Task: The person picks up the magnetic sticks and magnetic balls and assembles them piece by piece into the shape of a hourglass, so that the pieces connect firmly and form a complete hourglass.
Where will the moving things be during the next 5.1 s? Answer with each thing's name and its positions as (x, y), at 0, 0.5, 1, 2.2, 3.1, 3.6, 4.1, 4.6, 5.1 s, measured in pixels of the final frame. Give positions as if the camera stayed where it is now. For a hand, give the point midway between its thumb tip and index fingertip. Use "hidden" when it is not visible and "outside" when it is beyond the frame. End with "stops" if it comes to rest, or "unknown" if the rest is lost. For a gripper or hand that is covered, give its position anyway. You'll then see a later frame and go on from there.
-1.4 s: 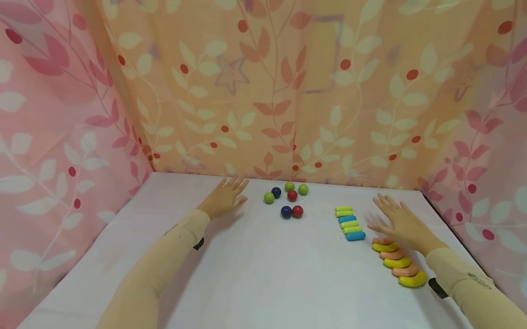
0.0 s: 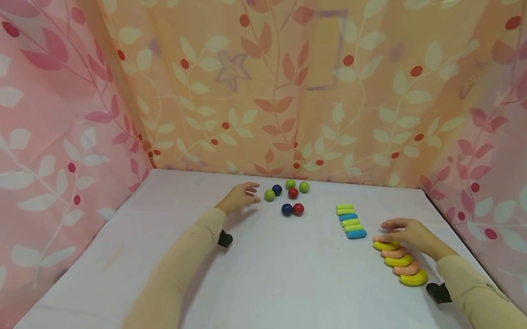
green magnetic ball: (269, 196) (269, 196) (269, 195) (267, 205) (269, 215) (271, 222) (275, 225) (277, 224) hidden
curved peach magnetic stick: (380, 239) (380, 239) (381, 237) (382, 229) (307, 228) (291, 233) (290, 234) (287, 233) hidden
left hand: (259, 193) (261, 191) (266, 191) (268, 205) (269, 214) (274, 222) (278, 228) (279, 226) unknown
right hand: (383, 233) (383, 235) (380, 237) (379, 229) (302, 226) (286, 232) stops

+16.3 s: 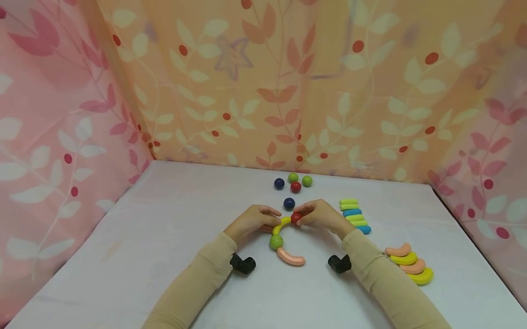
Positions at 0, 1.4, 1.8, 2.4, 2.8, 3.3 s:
curved peach magnetic stick: (399, 251) (399, 251) (399, 251) (397, 252) (394, 247) (382, 234)
right hand: (295, 218) (383, 227) (392, 232) (397, 245) (396, 247) (380, 235)

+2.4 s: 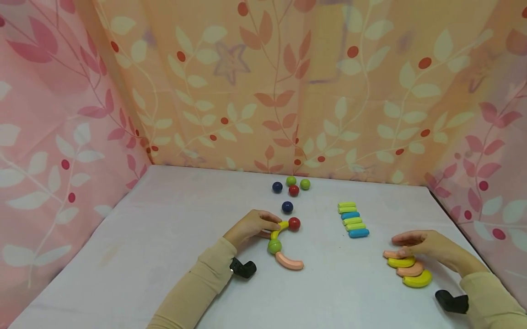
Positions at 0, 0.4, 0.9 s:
curved peach magnetic stick: (395, 255) (392, 249) (380, 237)
right hand: (395, 247) (394, 249) (378, 237)

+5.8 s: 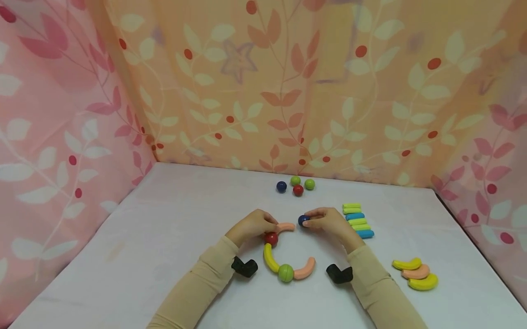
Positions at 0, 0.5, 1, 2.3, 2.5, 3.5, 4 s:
green magnetic ball: (286, 273) (290, 272) (289, 272) (311, 256) (311, 254) (311, 246) (313, 240)
curved peach magnetic stick: (306, 271) (309, 268) (310, 267) (311, 237) (311, 236) (309, 228) (310, 224)
curved yellow magnetic stick: (269, 260) (272, 259) (272, 259) (292, 263) (292, 263) (293, 253) (295, 248)
red magnetic ball: (272, 239) (274, 237) (272, 238) (275, 249) (275, 250) (277, 240) (278, 237)
dark blue magnetic ball: (304, 221) (303, 224) (299, 225) (292, 224) (293, 226) (295, 219) (294, 215)
right hand: (303, 220) (303, 225) (311, 246) (307, 237) (306, 234) (310, 232) (319, 218)

